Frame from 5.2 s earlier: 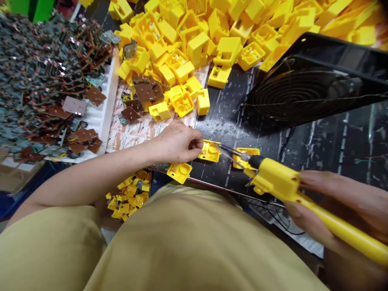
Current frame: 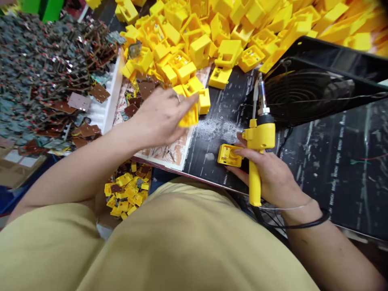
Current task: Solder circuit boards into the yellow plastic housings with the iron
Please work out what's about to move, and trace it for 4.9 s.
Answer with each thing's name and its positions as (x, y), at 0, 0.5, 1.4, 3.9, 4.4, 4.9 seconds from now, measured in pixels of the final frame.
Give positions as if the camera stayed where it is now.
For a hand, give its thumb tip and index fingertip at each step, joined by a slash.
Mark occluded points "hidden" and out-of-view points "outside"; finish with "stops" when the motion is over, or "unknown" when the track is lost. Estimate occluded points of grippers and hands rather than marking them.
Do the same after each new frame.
yellow soldering iron: (258, 147) (253, 146) (228, 144) (270, 169) (272, 183) (274, 201)
yellow plastic housing: (230, 155) (225, 156) (220, 160) (242, 159) stops
yellow plastic housing: (189, 116) (194, 152) (204, 155) (220, 156) stops
yellow plastic housing: (163, 109) (163, 109) (176, 149) (200, 153) stops
left hand: (189, 129)/(200, 109) (200, 163)/(201, 140) (179, 165)/(184, 135) (179, 135)/(182, 134) (185, 146)/(186, 150) (188, 152)/(185, 156)
right hand: (229, 167)/(234, 152) (227, 167)/(228, 150) (211, 167)/(207, 153) (240, 176)/(238, 177) unknown

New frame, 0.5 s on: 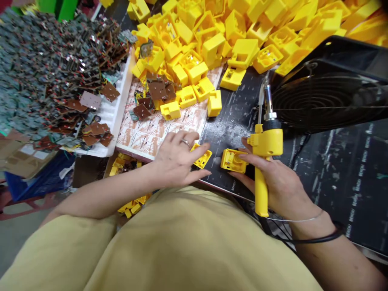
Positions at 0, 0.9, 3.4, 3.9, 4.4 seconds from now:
yellow soldering iron: (264, 152) (238, 149) (285, 180) (287, 196) (289, 215)
yellow plastic housing: (233, 161) (229, 165) (252, 165) stops
yellow plastic housing: (201, 155) (212, 158) (229, 160) stops
yellow plastic housing: (170, 111) (184, 152) (207, 156) stops
left hand: (207, 167)/(208, 143) (185, 168)/(191, 138) (186, 138)/(189, 136) (192, 149)/(193, 153) (195, 154)/(192, 158)
right hand: (235, 172)/(237, 155) (218, 171)/(215, 157) (249, 184)/(249, 185) unknown

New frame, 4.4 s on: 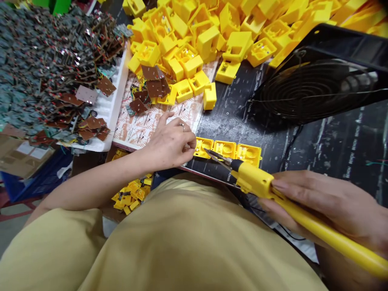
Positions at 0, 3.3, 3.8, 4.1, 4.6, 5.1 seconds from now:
yellow soldering iron: (279, 196) hidden hidden hidden (281, 132) (308, 151)
small circuit board with wires: hidden hidden hidden hidden (198, 156) (243, 145)
left hand: (191, 147)/(188, 151) (194, 144)/(195, 146) (157, 82)/(141, 79) outside (238, 153)/(205, 159) (221, 148)/(244, 130)

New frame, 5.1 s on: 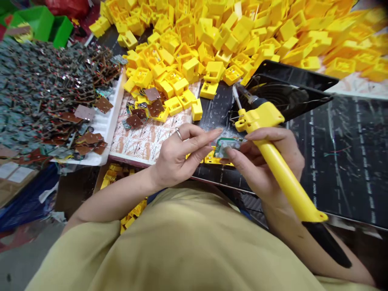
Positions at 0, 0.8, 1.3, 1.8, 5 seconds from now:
yellow soldering iron: (270, 145) (231, 147) hidden hidden hidden
left hand: (210, 150)/(225, 134) (172, 145)/(176, 149) (193, 144)/(194, 147) (195, 145)/(196, 147) (197, 152)/(194, 154)
right hand: (225, 154)/(244, 141) (215, 163)/(212, 151) unknown

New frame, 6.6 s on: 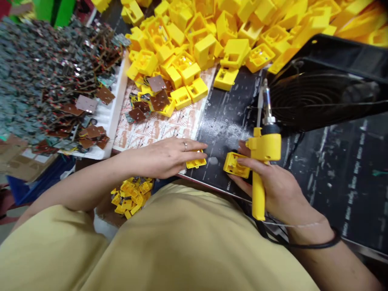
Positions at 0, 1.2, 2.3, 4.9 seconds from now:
yellow soldering iron: (262, 157) (244, 145) (286, 184) hidden
yellow plastic housing: (196, 159) (217, 150) (211, 157) (211, 157)
small circuit board with wires: hidden (180, 43) (173, 145) hidden
left hand: (187, 164)/(209, 156) (177, 35)/(182, 30) (182, 151)/(179, 150) (200, 158)/(195, 159)
right hand: (233, 178)/(235, 163) (217, 163)/(216, 151) (247, 185)/(246, 185) unknown

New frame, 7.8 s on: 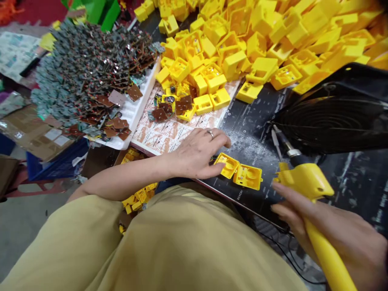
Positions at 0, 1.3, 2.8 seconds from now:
yellow soldering iron: (308, 198) (274, 170) hidden
yellow plastic housing: (248, 176) (238, 170) (240, 169)
left hand: (223, 165)/(226, 152) (206, 143)/(223, 144) (231, 158)/(226, 160)
right hand: (280, 206)/(282, 182) (240, 183)/(244, 167) unknown

